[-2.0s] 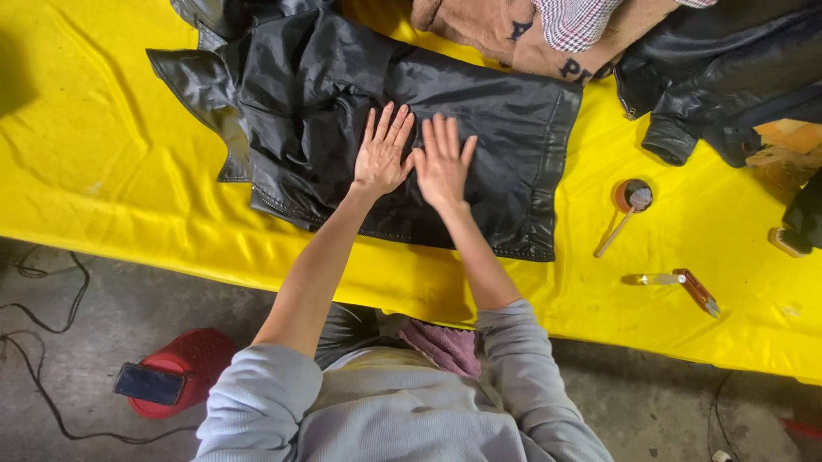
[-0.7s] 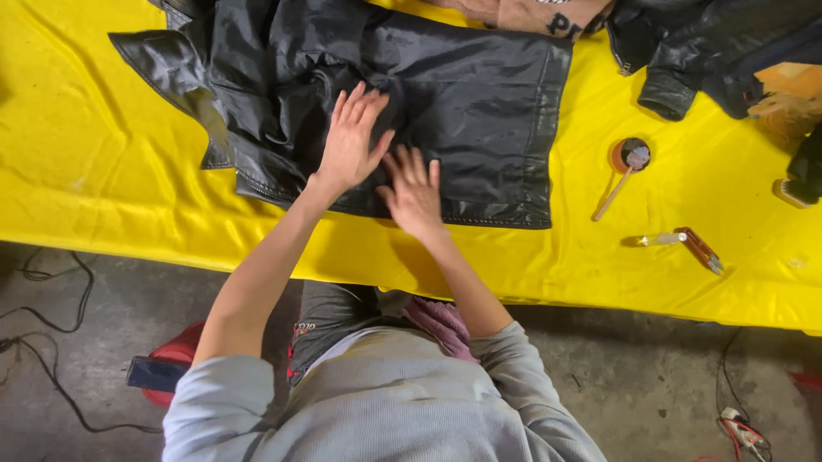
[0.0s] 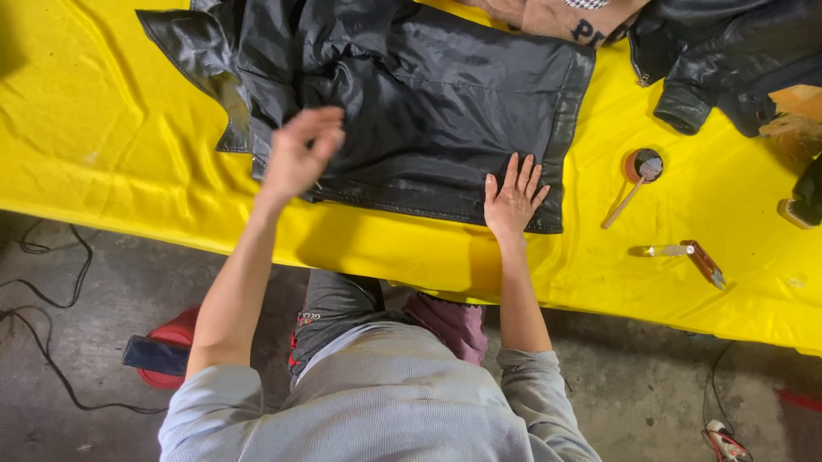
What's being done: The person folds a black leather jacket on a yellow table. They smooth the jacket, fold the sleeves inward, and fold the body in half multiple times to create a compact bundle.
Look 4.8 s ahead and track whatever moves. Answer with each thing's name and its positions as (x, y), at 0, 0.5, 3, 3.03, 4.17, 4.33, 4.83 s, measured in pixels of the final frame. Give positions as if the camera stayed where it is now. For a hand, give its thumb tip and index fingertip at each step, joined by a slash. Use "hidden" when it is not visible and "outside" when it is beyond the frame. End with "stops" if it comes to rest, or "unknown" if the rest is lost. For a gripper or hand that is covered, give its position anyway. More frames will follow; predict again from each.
black leather jacket with satin lining: (375, 98) (377, 99) outside outside (373, 126) stops
left hand: (339, 135)/(337, 110) (241, 110)/(225, 105) unknown
right hand: (489, 175)/(515, 153) (490, 174)/(516, 153) (687, 129)/(679, 63) (658, 146)/(643, 90) (456, 156)/(467, 127) (456, 155)/(468, 126) (392, 181)/(404, 140)

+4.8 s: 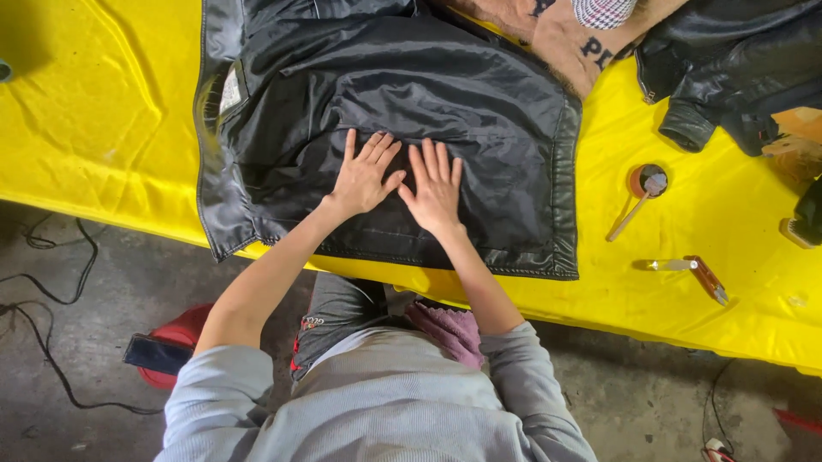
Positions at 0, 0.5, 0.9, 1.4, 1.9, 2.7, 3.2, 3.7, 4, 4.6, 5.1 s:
left hand: (406, 176)/(399, 145) (401, 190)/(394, 149) (392, 187)/(384, 145) (390, 193)/(381, 148) (391, 190)/(382, 145) (391, 191)/(381, 145) (391, 191)/(381, 147) (394, 194)/(388, 152) (435, 163)/(433, 118) (427, 170)/(422, 121) (426, 164)/(422, 124)
right hand: (401, 187)/(414, 148) (428, 196)/(448, 168) (511, 186)/(538, 165) (414, 175)/(423, 143) (392, 192)/(400, 159) (395, 209)/(405, 175) (408, 185)/(420, 154) (495, 169)/(514, 146) (498, 169)/(519, 148) (434, 164)/(449, 135) (429, 164)/(441, 138)

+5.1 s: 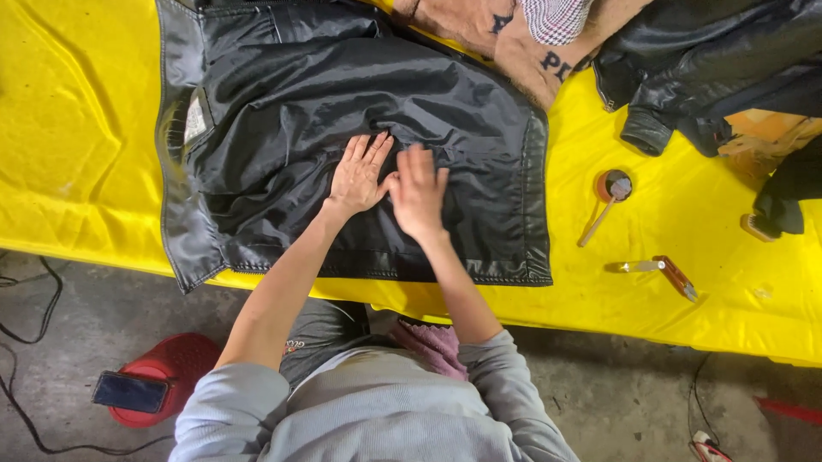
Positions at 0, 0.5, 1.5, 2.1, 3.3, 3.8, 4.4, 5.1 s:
left hand: (396, 180)/(389, 141) (396, 178)/(388, 143) (398, 177)/(390, 143) (484, 249)/(480, 211) (379, 194)/(367, 156) (327, 186)/(304, 162) (359, 184)/(327, 149) (357, 183)/(327, 151)
right hand: (399, 179)/(409, 154) (451, 176)/(476, 156) (435, 220)/(452, 188) (488, 217)/(513, 197) (483, 217)/(509, 196) (484, 219)/(508, 199) (403, 185)/(414, 156) (393, 201)/(403, 168)

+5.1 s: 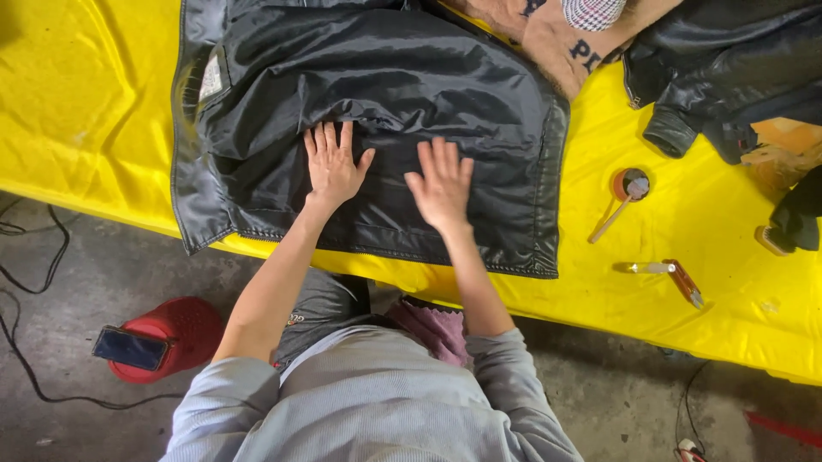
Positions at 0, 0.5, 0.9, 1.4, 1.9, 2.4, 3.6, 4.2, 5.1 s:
left hand: (375, 154)/(348, 118) (364, 149)/(348, 115) (365, 150)/(349, 117) (364, 150)/(349, 116) (368, 152)/(350, 119) (365, 151)/(350, 120) (365, 150)/(350, 117) (400, 191)/(391, 155) (405, 224)/(394, 185)
right hand: (410, 175)/(424, 143) (410, 180)/(425, 151) (484, 181)/(509, 161) (385, 170)/(400, 135) (440, 163)/(465, 139) (493, 173)/(520, 155) (378, 213)/(386, 178) (432, 213)/(453, 181) (404, 217)/(418, 183)

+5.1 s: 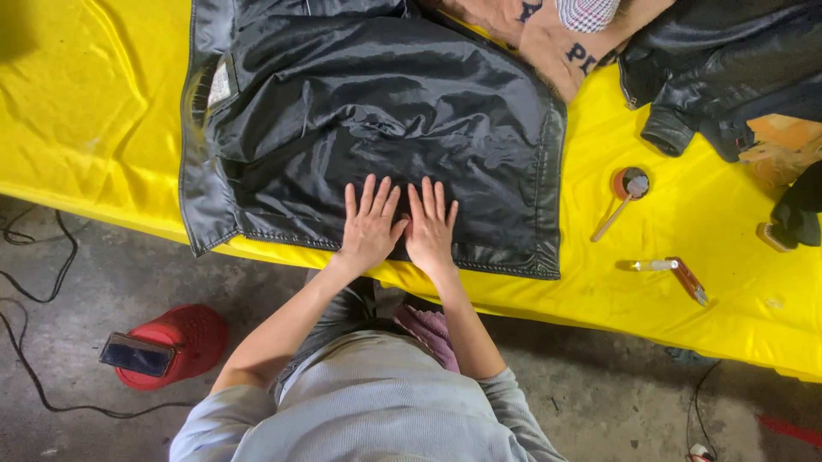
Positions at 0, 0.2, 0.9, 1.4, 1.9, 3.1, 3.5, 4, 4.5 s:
left hand: (405, 225)/(393, 187) (364, 228)/(349, 186) (367, 202)/(352, 159) (420, 174)/(425, 140) (417, 174)/(419, 138) (419, 174)/(419, 139) (419, 174)/(419, 138) (307, 167)/(293, 148) (386, 210)/(370, 170)
right hand: (404, 219)/(417, 185) (467, 217)/(488, 191) (465, 200)/(488, 171) (430, 179)/(446, 147) (425, 170)/(436, 143) (486, 171)/(509, 153) (420, 177)/(435, 149) (422, 177)/(435, 152) (430, 177)/(442, 150)

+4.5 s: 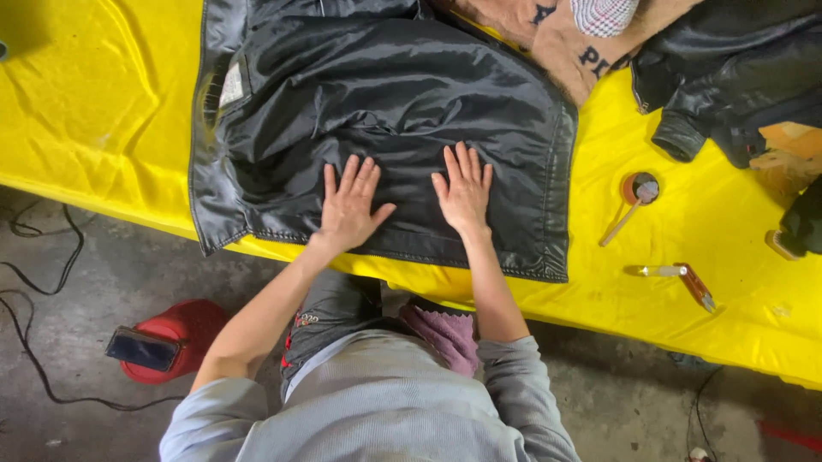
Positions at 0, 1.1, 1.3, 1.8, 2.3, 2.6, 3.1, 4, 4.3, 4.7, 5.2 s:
left hand: (393, 207)/(378, 166) (338, 184)/(316, 152) (420, 195)/(417, 161) (359, 179)/(341, 142) (439, 161)/(450, 133) (439, 161)/(448, 135) (439, 162)/(449, 135) (433, 157)/(446, 138) (383, 180)/(377, 144) (385, 173)/(370, 136) (363, 195)/(346, 153)
right hand: (438, 174)/(450, 146) (524, 217)/(545, 199) (442, 195)/(453, 164) (536, 201)/(557, 183) (501, 171)/(525, 147) (481, 162)/(504, 136) (530, 171)/(554, 151) (443, 188)/(463, 158) (499, 196)/(524, 173) (510, 193)/(541, 174) (510, 206)/(535, 185)

